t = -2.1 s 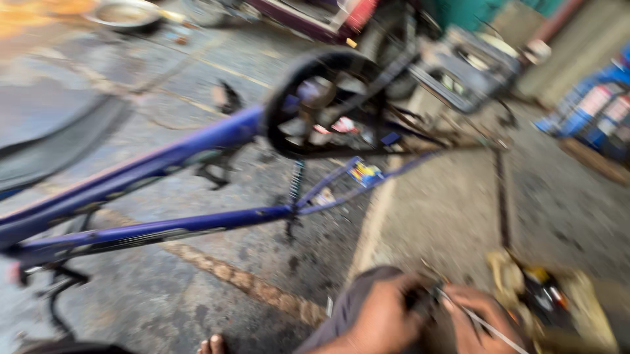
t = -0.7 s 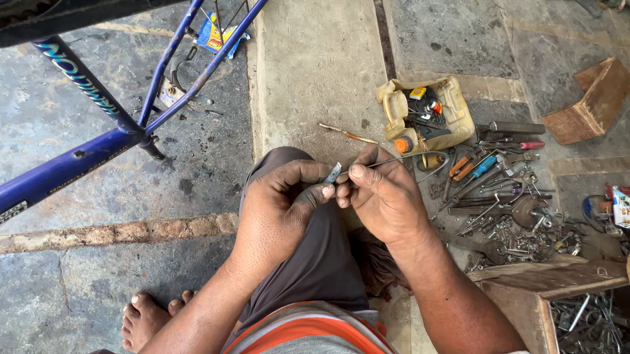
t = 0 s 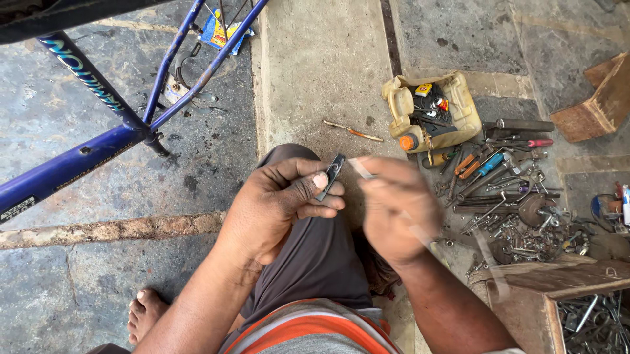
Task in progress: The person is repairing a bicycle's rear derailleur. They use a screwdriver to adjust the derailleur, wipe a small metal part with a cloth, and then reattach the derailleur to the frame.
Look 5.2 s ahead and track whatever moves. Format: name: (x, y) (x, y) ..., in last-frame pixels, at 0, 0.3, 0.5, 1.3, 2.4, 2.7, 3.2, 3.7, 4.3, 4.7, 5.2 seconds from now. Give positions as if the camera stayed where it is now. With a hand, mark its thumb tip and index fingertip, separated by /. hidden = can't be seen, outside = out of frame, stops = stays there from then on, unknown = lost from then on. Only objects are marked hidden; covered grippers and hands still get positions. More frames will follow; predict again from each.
small black metal part with two holes: (332, 175) (334, 164) (334, 163) (318, 171) (331, 178) (314, 162) (315, 168) (323, 179) (346, 193) (353, 197) (340, 196)
thin bent metal wire: (423, 231) (444, 202) (442, 207) (443, 197) (421, 175) (427, 167) (362, 145) (320, 130) stops
maroon and yellow rag: (379, 270) (379, 270) (379, 270) (379, 270) (379, 270) (379, 270) (379, 270) (406, 215) (392, 182) (378, 178) (408, 225)
left hand: (318, 176)/(328, 170) (324, 180)/(326, 172) (324, 178)/(323, 172) (314, 175)/(322, 159) (330, 187)/(334, 169) (308, 166)/(314, 149) (306, 169)/(316, 155) (316, 175)/(319, 175) (345, 195)/(352, 187) (348, 197)/(355, 193) (329, 196)/(332, 188)
right hand: (366, 176)/(377, 181) (379, 167)/(401, 166) (373, 171)/(392, 170) (350, 188)/(359, 186) (375, 179)/(370, 173) (399, 166)/(402, 163) (385, 201)/(390, 199) (404, 211)/(414, 194) (368, 172)/(375, 166) (366, 173)/(378, 164) (350, 214)/(357, 192)

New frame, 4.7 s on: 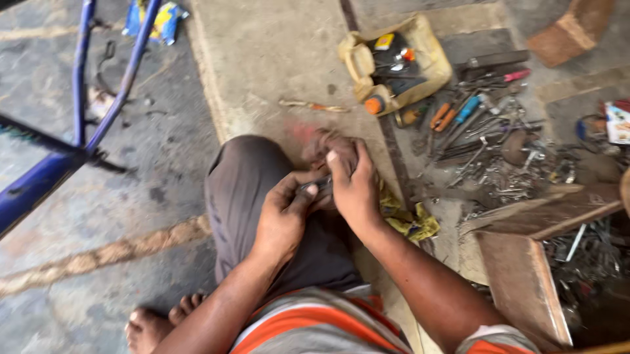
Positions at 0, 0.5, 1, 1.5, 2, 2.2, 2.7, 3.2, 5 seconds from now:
small black metal part with two holes: (321, 184) (307, 185) (401, 179) (427, 198) hidden hidden hidden hidden hidden
maroon and yellow rag: (335, 162) (389, 200) stops
orange and white toothbrush: (315, 105) (315, 105) (315, 105) (315, 105) (315, 105) (315, 105) (315, 105) (315, 105) (357, 113)
left hand: (313, 186)/(321, 180) (294, 187)/(297, 178) (280, 150)/(281, 145) (310, 197)/(322, 181) (288, 301)/(302, 282) (270, 311)/(287, 288) (231, 290)/(255, 262) (191, 285)/(195, 255) outside
right hand: (331, 155)/(345, 140) (322, 201)/(325, 177) (398, 186)/(402, 183) (427, 203)/(433, 201) (415, 166)/(420, 166) (420, 174)/(423, 175) (426, 180)/(429, 177) (319, 143)/(324, 137) (364, 128)/(370, 125)

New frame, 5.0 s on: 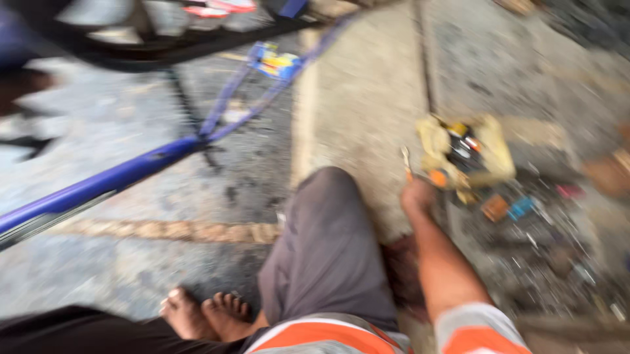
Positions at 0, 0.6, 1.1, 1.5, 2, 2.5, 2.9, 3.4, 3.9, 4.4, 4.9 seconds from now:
orange and white toothbrush: (408, 169) (251, 117) (241, 111) (256, 109) (247, 113) (250, 128) (261, 120) (242, 110) (250, 130) (235, 122) (233, 114)
left hand: (97, 88)/(41, 47) (72, 80)/outside unknown
right hand: (410, 184)/(415, 183) (279, 113)/(272, 112) (276, 104)/(275, 104) (279, 104)/(280, 102) (279, 115)/(284, 113) (272, 136)/(283, 141) (275, 132)/(278, 122) (264, 119)/(257, 102) (267, 138)/(261, 123) (243, 139)/(248, 118) (239, 140)/(246, 121)

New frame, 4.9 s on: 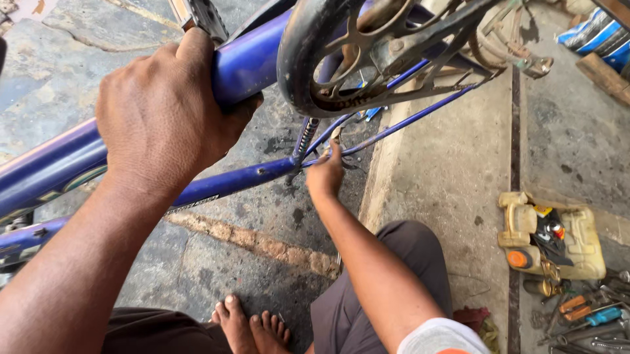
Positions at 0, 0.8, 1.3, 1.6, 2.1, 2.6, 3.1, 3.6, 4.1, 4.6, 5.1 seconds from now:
orange and white toothbrush: (332, 144) (314, 168) (348, 154) (341, 157) (362, 153) (342, 150) (349, 165) (363, 150) (355, 150) (340, 152) (364, 149)
left hand: (250, 99)/(201, 71) (249, 103)/(203, 73) (250, 102)/(205, 75) (256, 107)/(210, 80) (258, 104)/(210, 78) (261, 106)/(212, 75) (262, 105)/(215, 77) (264, 107)/(215, 76) (261, 105)/(219, 72) (260, 105)/(214, 73) (255, 108)/(212, 82)
right hand: (320, 165)/(329, 148) (312, 183)/(313, 168) (357, 162)/(360, 153) (355, 158)/(357, 154) (369, 160)/(375, 158) (345, 167)/(353, 167) (350, 176)/(356, 186) (374, 157)/(374, 156) (374, 159)/(378, 158) (359, 152)/(355, 154) (375, 141)/(378, 140)

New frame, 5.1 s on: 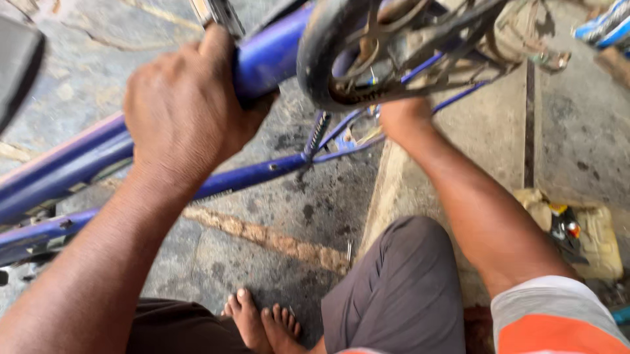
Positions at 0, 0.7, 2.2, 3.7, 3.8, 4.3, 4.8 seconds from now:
orange and white toothbrush: (374, 135) (376, 165) hidden (368, 136) (365, 135) (362, 143) (369, 140)
left hand: (263, 91)/(221, 65) (262, 79)/(214, 46) (268, 83)/(228, 41) (263, 88)/(206, 70) (258, 89)/(201, 73) stops
right hand: (385, 127)/(388, 125) (390, 164)/(390, 162) (417, 147)/(419, 147) (374, 145)/(379, 147) (372, 143)/(375, 145) (368, 147)/(371, 149) (370, 147)/(374, 152)

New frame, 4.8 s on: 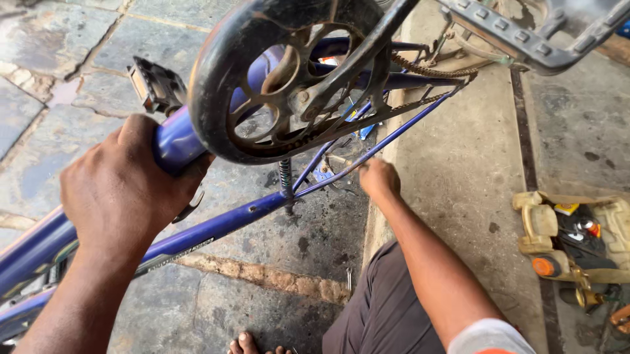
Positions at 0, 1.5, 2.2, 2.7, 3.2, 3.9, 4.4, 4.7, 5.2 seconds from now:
orange and white toothbrush: (349, 163) (355, 187) (443, 213) stops
small metal nut: hidden hidden (326, 192) (326, 191) (327, 190) (332, 179) stops
left hand: (205, 152)/(150, 145) (147, 179)/(132, 161) (335, 196)/(337, 181) (332, 203)/(334, 185) stops
right hand: (354, 169)/(360, 172) (362, 191)/(365, 193) (339, 189)/(337, 196) (326, 190)/(326, 194) (333, 199)/(331, 198) (332, 189)/(332, 190) (334, 182)/(329, 181) stops

